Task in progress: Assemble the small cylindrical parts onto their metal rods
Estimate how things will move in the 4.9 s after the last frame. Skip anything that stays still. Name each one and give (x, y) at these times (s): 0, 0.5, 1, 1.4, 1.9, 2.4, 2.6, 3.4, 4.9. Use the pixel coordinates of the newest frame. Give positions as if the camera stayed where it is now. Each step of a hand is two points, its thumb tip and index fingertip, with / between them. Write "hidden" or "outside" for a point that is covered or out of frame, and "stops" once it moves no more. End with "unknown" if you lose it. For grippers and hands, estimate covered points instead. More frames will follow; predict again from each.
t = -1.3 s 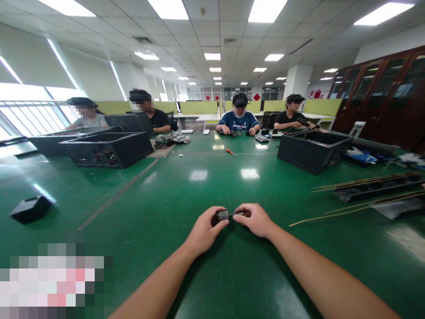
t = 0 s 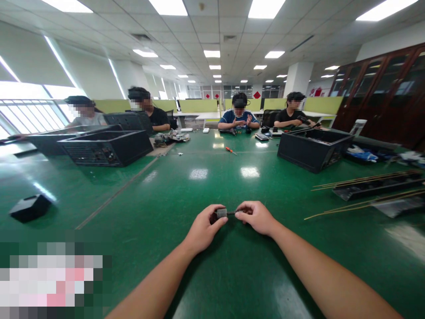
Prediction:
metal rod with cylindrical gear base: (223, 213) (223, 213) (223, 213) (223, 213) (223, 213) (222, 212) (222, 212) (222, 212) (197, 200)
left hand: (226, 218)/(225, 209) (226, 218)/(225, 208) (226, 219)/(225, 209) (226, 218)/(225, 209) (226, 218)/(225, 209) (225, 218)/(225, 208) (225, 218)/(225, 208) (225, 218)/(224, 207) (193, 196)/(199, 199)
right hand: (236, 216)/(236, 215) (237, 215)/(236, 214) (237, 216)/(236, 214) (237, 215)/(237, 214) (238, 215)/(237, 213) (238, 214)/(238, 213) (238, 214)/(238, 213) (239, 214)/(239, 213) (239, 207)/(242, 215)

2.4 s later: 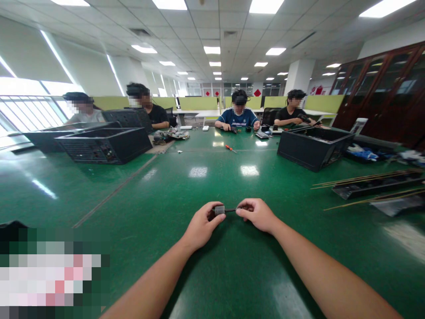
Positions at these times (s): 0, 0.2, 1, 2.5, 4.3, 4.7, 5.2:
metal rod with cylindrical gear base: (221, 210) (221, 210) (221, 210) (195, 198) (135, 275) stops
small dark cylindrical ring: (238, 209) (239, 209) (240, 209) (240, 207) (234, 245) (185, 249) (119, 254)
left hand: (224, 216)/(224, 206) (224, 216)/(224, 206) (224, 216)/(223, 206) (192, 194)/(198, 197) (242, 252)/(243, 239) unknown
right hand: (237, 213)/(237, 211) (237, 212)/(237, 211) (238, 213)/(238, 211) (239, 205)/(241, 213) (239, 249)/(230, 251) (235, 239)/(224, 235) (235, 243)/(223, 236)

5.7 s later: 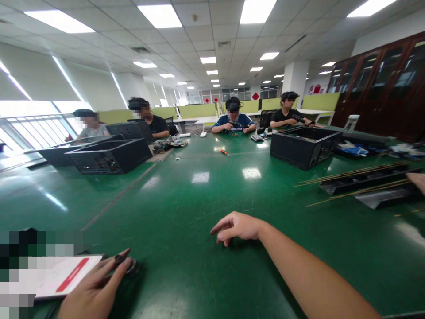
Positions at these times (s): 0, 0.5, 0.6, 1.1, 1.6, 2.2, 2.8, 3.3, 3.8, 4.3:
metal rod with cylindrical gear base: (130, 266) (142, 258) (159, 251) (214, 219) stops
small dark cylindrical ring: (126, 264) (141, 255) (159, 248) (219, 218) stops
left hand: (126, 263)/(132, 256) (152, 267)/(147, 251) (167, 258)/(164, 241) (217, 225)/(223, 214) stops
right hand: (219, 240)/(210, 235) (218, 241)/(210, 234) (219, 239)/(210, 228) (223, 222)/(221, 217) (221, 224)/(220, 223) stops

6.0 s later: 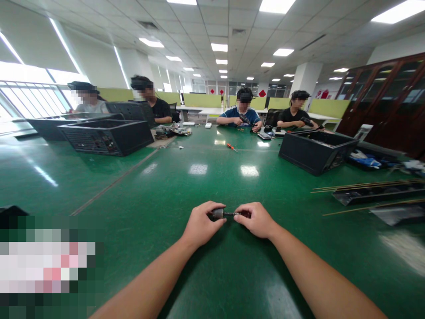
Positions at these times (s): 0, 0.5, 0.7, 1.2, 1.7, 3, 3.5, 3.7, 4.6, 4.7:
metal rod with cylindrical gear base: (219, 214) (219, 213) (218, 213) (218, 212) (204, 205) (127, 260) (127, 260) (127, 260) (229, 213) (226, 216)
small dark cylindrical ring: (236, 214) (237, 214) (237, 213) (239, 213) (254, 195) (237, 265) (110, 244) (113, 247) (233, 211) (231, 215)
left hand: (223, 219)/(226, 209) (224, 219)/(226, 208) (223, 219)/(225, 208) (222, 218)/(224, 208) (211, 206)/(210, 206) (238, 273)/(241, 262) (115, 252)/(112, 246) (122, 247)/(117, 243) (228, 220)/(235, 214) (228, 220)/(235, 213)
right hand: (235, 218)/(233, 219) (236, 217)/(235, 218) (237, 217)/(235, 218) (238, 217)/(236, 217) (256, 189)/(254, 200) (250, 281)/(232, 266) (242, 264)/(222, 249) (241, 263)/(222, 248) (239, 231)/(233, 207) (237, 229)/(234, 213)

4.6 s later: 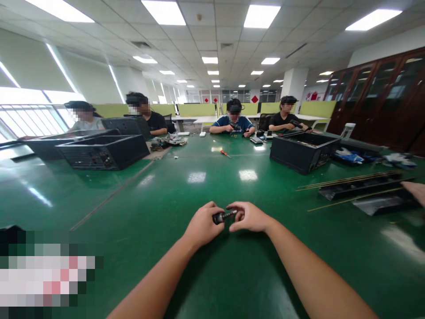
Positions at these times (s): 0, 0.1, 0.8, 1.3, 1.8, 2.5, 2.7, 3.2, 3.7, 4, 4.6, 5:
right hand: (230, 233)/(226, 211) (229, 232)/(227, 217) (226, 224)/(226, 223) (227, 223)/(227, 223) (229, 223)/(228, 223) (229, 222)/(229, 222) (230, 222)/(229, 222) (230, 221)/(230, 221) stops

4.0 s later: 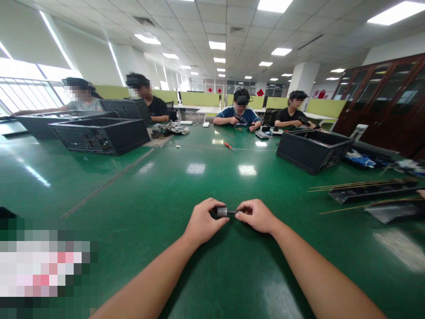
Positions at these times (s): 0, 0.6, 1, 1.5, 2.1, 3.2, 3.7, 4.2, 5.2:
metal rod with cylindrical gear base: (223, 212) (223, 211) (223, 212) (222, 210) (221, 209) (209, 204) (131, 260) (139, 264) (139, 264)
small dark cylindrical ring: (238, 213) (238, 212) (238, 211) (239, 211) (240, 209) (237, 213) (236, 213) (229, 224) hidden
left hand: (226, 218)/(227, 209) (226, 218)/(226, 209) (225, 217)/(226, 208) (225, 217)/(225, 207) (224, 216)/(224, 206) (212, 206)/(211, 202) (134, 267)/(131, 258) (166, 269)/(161, 237) unknown
right hand: (236, 217)/(236, 216) (237, 216)/(236, 216) (237, 216)/(236, 215) (238, 215)/(237, 214) (240, 214)/(239, 214) (236, 217)/(236, 216) (236, 217)/(234, 215) (232, 229)/(226, 229) (230, 245)/(218, 238)

